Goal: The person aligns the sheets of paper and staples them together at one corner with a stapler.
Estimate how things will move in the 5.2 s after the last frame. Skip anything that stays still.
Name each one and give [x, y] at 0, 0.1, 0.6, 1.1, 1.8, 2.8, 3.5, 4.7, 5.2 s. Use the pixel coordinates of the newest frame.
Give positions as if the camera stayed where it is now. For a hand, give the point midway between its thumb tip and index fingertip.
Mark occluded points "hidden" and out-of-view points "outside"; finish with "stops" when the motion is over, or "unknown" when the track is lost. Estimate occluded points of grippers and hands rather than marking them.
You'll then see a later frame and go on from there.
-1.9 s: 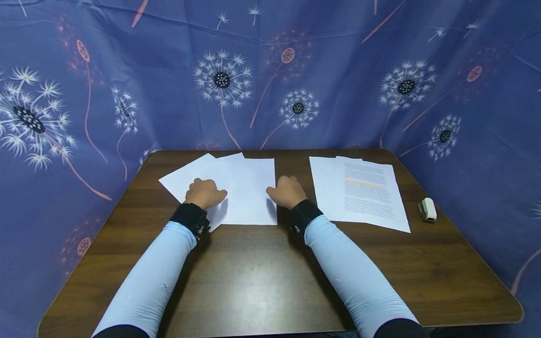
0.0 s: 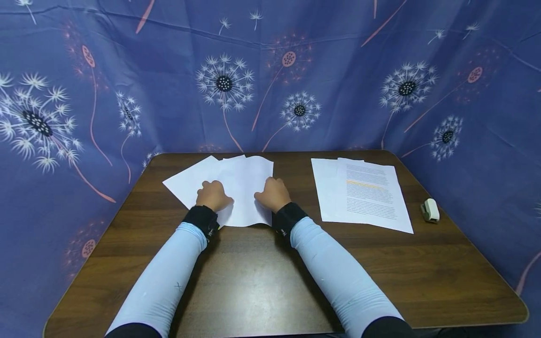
blank white sheet of paper: [248, 191] [247, 191] [244, 189] [247, 191] [253, 187] [287, 207] [294, 234] stops
left hand: [228, 197] [227, 194] [227, 193] [229, 196] [227, 186] [253, 210] [262, 235] [264, 238] [269, 238]
right hand: [266, 192] [265, 191] [264, 184] [274, 178] [284, 179] [327, 204] [331, 231] [334, 236] [333, 236]

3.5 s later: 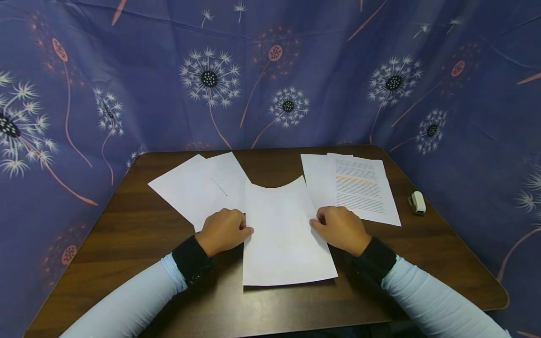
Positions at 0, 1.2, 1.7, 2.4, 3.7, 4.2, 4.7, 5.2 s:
blank white sheet of paper: [283, 232] [285, 236] [289, 237] [299, 238] stops
left hand: [251, 234] [253, 236] [258, 237] [286, 211] [349, 198] [355, 203] [356, 200] [350, 188]
right hand: [321, 227] [324, 233] [322, 233] [330, 217] [394, 195] stops

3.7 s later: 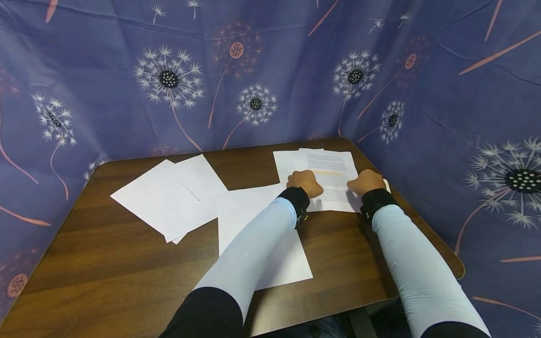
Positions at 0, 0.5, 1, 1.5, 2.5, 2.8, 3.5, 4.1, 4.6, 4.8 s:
printed sheet with orange highlight: [333, 178] [334, 179] [334, 179] [333, 177] [331, 173] [324, 171] [278, 184] [259, 204] [256, 223] [256, 226]
left hand: [319, 192] [326, 196] [326, 193] [321, 182] [305, 171] [295, 167] [246, 183] [225, 214] [222, 234] [222, 239]
right hand: [363, 185] [361, 186] [361, 185] [364, 183] [369, 176] [362, 175] [320, 181] [302, 200] [297, 216] [296, 221]

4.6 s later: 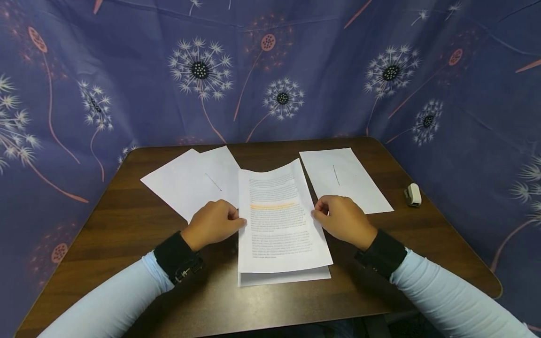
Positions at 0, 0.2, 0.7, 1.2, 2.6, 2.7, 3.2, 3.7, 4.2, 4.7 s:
printed sheet with orange highlight: [278, 219] [278, 222] [278, 228] stops
left hand: [245, 227] [244, 232] [244, 236] [244, 238] [247, 241] [247, 241] [219, 208] [194, 193] stops
right hand: [320, 216] [319, 220] [318, 226] [320, 228] [324, 230] [324, 230] [303, 205] [269, 186] [251, 179] [246, 179]

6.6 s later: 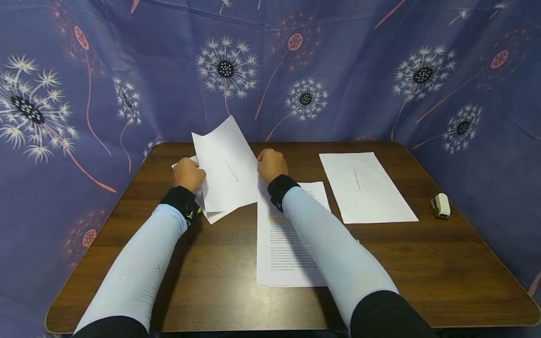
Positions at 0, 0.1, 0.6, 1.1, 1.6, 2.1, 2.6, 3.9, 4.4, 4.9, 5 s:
white sheet with a pen line: [228, 168] [227, 165] [223, 148] [232, 132] [256, 136] [286, 161] [298, 198] [303, 234] stops
left hand: [202, 172] [201, 167] [196, 151] [200, 138] [224, 141] [253, 163] [264, 195] [269, 231] stops
right hand: [264, 162] [263, 159] [262, 148] [275, 139] [299, 144] [332, 166] [346, 201] [350, 239] stops

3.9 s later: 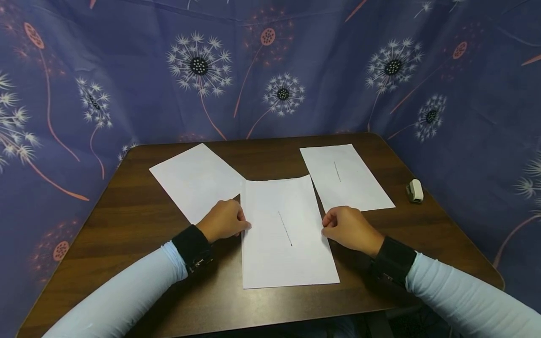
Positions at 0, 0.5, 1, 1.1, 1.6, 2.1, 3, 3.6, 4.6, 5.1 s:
left hand: [251, 229] [250, 229] [251, 228] [251, 228] [257, 221] [308, 198] [333, 186] [335, 183] [335, 193] [323, 179]
right hand: [330, 231] [330, 231] [330, 231] [330, 231] [333, 223] [360, 195] [381, 180] [381, 178] [378, 184] [383, 178]

